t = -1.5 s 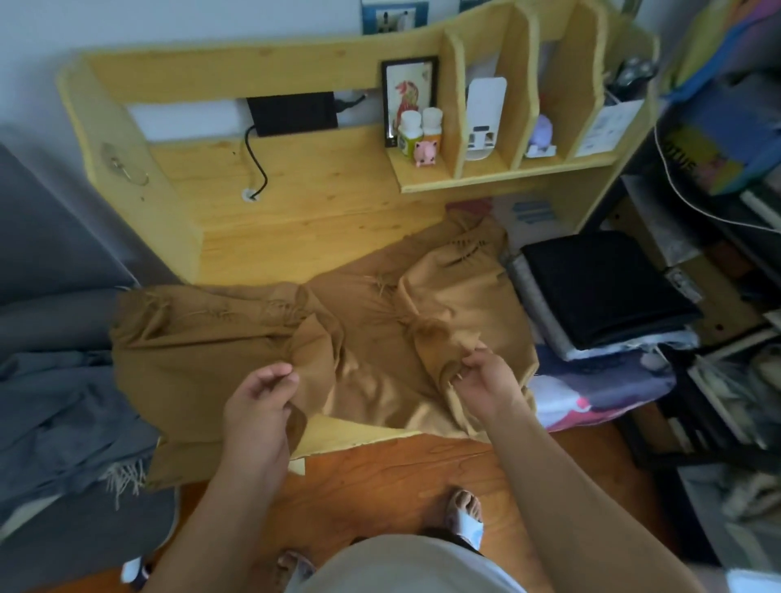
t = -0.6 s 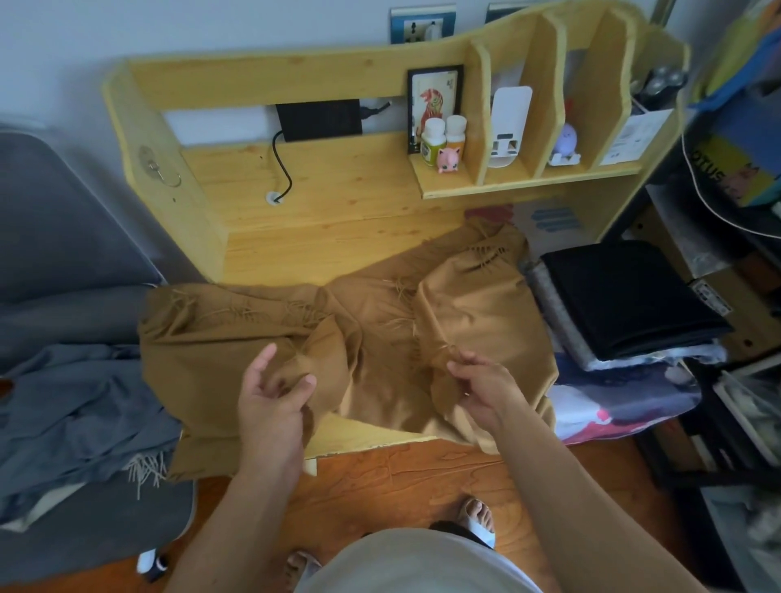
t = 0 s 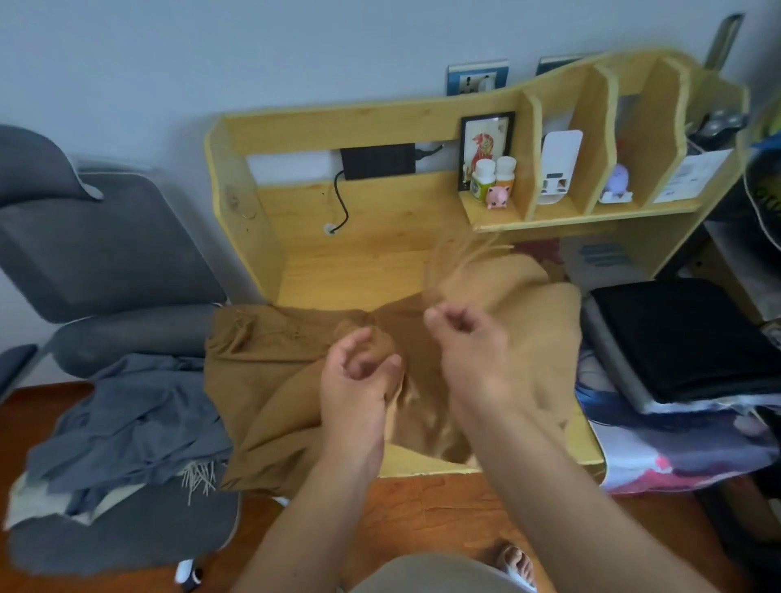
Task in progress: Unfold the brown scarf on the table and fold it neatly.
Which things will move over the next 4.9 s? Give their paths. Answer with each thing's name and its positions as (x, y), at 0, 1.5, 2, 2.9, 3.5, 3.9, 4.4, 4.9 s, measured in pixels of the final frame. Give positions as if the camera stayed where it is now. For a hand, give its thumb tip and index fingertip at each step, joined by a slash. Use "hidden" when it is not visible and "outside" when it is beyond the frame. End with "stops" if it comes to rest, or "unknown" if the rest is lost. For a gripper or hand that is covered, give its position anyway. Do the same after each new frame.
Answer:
brown fringed scarf: (409, 361) (392, 360) (424, 344) (312, 225) (333, 94) (415, 81) (408, 267) (426, 364)
left hand: (401, 362)/(374, 328) (386, 396)/(381, 385) (356, 330)/(360, 317) outside unknown
right hand: (427, 311)/(431, 312) (408, 391)/(399, 380) (378, 364)/(357, 333) (410, 118)/(379, 75) outside outside (458, 78)/(448, 71) (479, 262)/(472, 256)

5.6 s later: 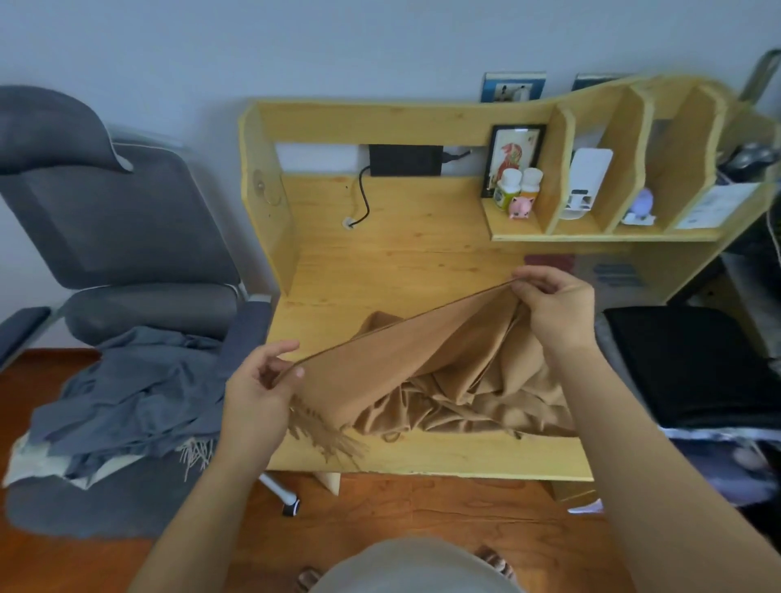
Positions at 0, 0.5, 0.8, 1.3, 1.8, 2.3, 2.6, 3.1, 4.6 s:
brown fringed scarf: (451, 373) (429, 389) (442, 381) (451, 315) (453, 320) (427, 338) (425, 337) (430, 333) (423, 314)
left hand: (298, 369)/(304, 356) (451, 344)/(442, 299) (426, 283)/(424, 305) (404, 103)/(402, 129) (430, 93)/(459, 120) (428, 133)/(433, 163) (431, 122)/(429, 159) (418, 127)/(427, 156) (386, 68)/(395, 95)
right hand: (514, 287)/(512, 272) (424, 321)/(413, 314) (447, 306)/(440, 296) (568, 244)/(540, 228) (499, 190)/(507, 151) (448, 226)/(459, 197) (460, 216)/(475, 200) (504, 237)/(504, 237) (456, 321)/(477, 346)

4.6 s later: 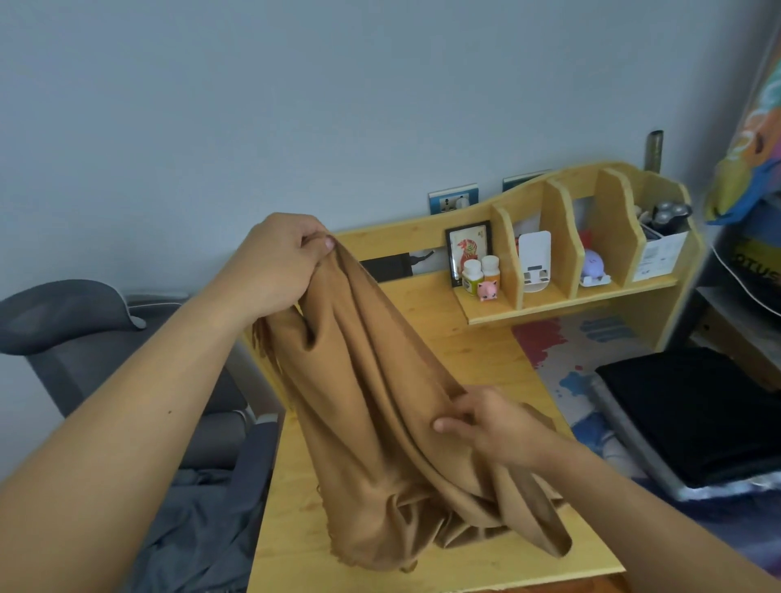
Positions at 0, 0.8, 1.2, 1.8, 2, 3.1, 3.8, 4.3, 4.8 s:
brown fringed scarf: (393, 422) (325, 243) (346, 357) (350, 393) (351, 394) (372, 463) (340, 403) (354, 377) (407, 393)
left hand: (323, 237)/(334, 252) outside/(108, 27) (195, 257)/(205, 258) (186, 303)/(198, 295) (192, 303)/(211, 295) (376, 382)/(360, 404) (304, 293)/(301, 318) (285, 302)/(265, 327) (348, 353)/(324, 370)
right hand: (430, 420)/(455, 440) (462, 63)/(453, 62) (466, 265)/(461, 262) (449, 329)/(446, 321) (456, 323)/(456, 312) (408, 385)/(398, 372) (411, 439)/(410, 392) (471, 206)/(459, 190) (528, 239)/(525, 218)

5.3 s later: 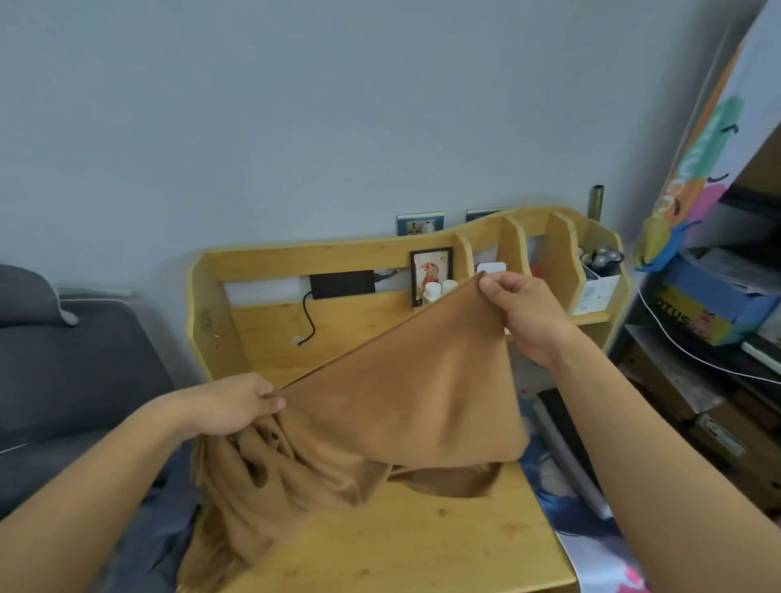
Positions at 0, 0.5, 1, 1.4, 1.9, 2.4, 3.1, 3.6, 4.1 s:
brown fringed scarf: (372, 422) (330, 477) (325, 392) (267, 189) (240, 205) (322, 343) (356, 386) (379, 486) (367, 485)
left hand: (290, 397)/(273, 425) (282, 448)/(254, 466) (138, 296)/(152, 300) outside outside (128, 202)/(100, 192) (232, 410)/(202, 413) outside/(271, 586) outside
right hand: (482, 282)/(468, 290) (467, 514)/(475, 500) (476, 260)/(458, 250) (493, 95)/(493, 96) (492, 36)/(479, 44) (509, 207)/(507, 216) (531, 376)/(533, 388) (583, 570)/(573, 547) (556, 497)/(549, 487)

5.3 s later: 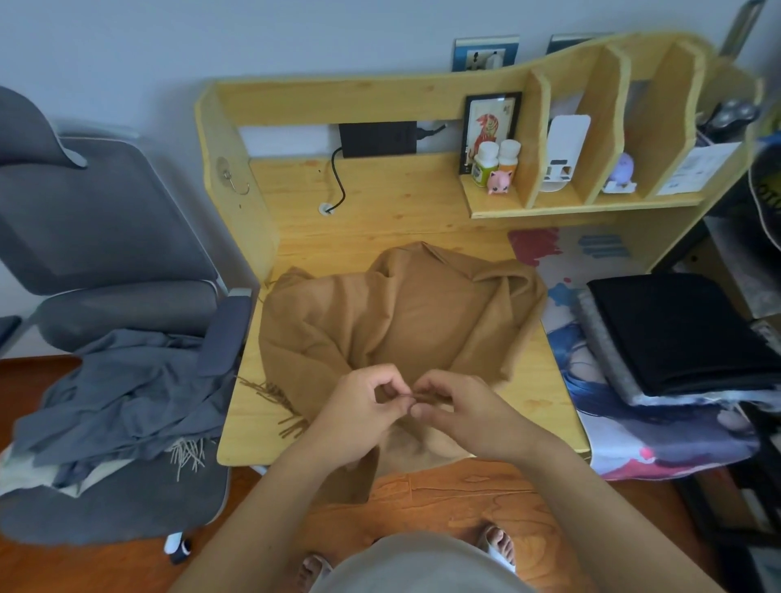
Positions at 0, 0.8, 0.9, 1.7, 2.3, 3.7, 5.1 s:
brown fringed scarf: (397, 336) (379, 376) (375, 373) (380, 377) (402, 376) (384, 402) (465, 326)
left hand: (413, 398)/(409, 402) (277, 473)/(270, 477) (271, 476)/(265, 478) (203, 447)/(202, 447) (275, 422)/(278, 423) (404, 369)/(393, 372) (420, 367)/(394, 370)
right hand: (412, 409)/(413, 407) (518, 374)/(516, 380) (510, 351)/(511, 359) (555, 358)/(553, 363) (610, 306)/(597, 301) (392, 397)/(424, 402) (557, 264)/(564, 205)

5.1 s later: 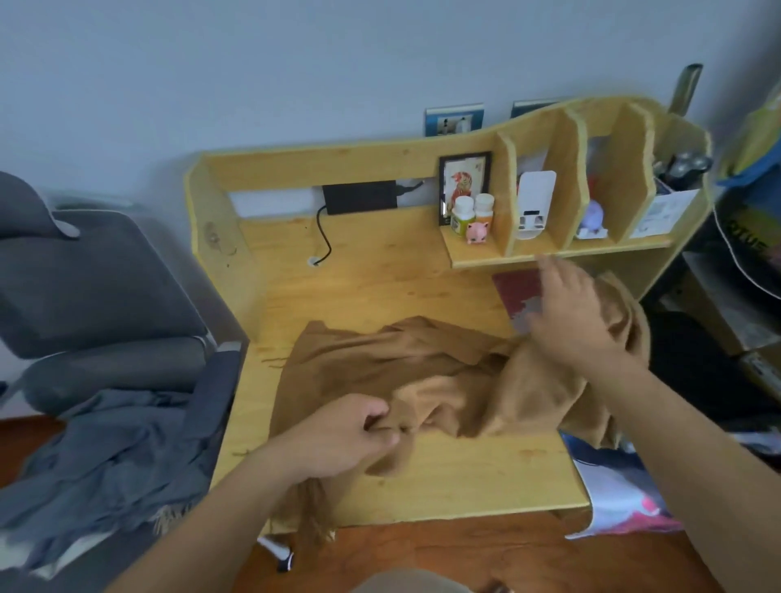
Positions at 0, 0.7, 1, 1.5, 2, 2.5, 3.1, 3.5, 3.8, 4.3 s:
brown fringed scarf: (445, 385) (399, 394) (402, 411) (414, 400) (458, 347) (442, 400) (441, 419) (451, 403) (457, 401) (459, 405)
left hand: (401, 432)/(373, 437) (364, 396)/(371, 368) (388, 407)/(391, 402) (436, 441)/(406, 383) (410, 378)/(366, 345) (396, 354)/(397, 352) (403, 403)/(421, 423) (456, 365)/(453, 345) (417, 355)/(438, 358) (468, 336)/(449, 331)
right hand: (534, 317)/(535, 260) (423, 414)/(426, 400) (391, 397)/(392, 406) (462, 311)/(447, 325) (494, 184)/(479, 204) (480, 250)/(468, 262) (474, 317)/(474, 330) (486, 254)/(489, 268) (475, 237)/(480, 250) (419, 233)/(442, 265)

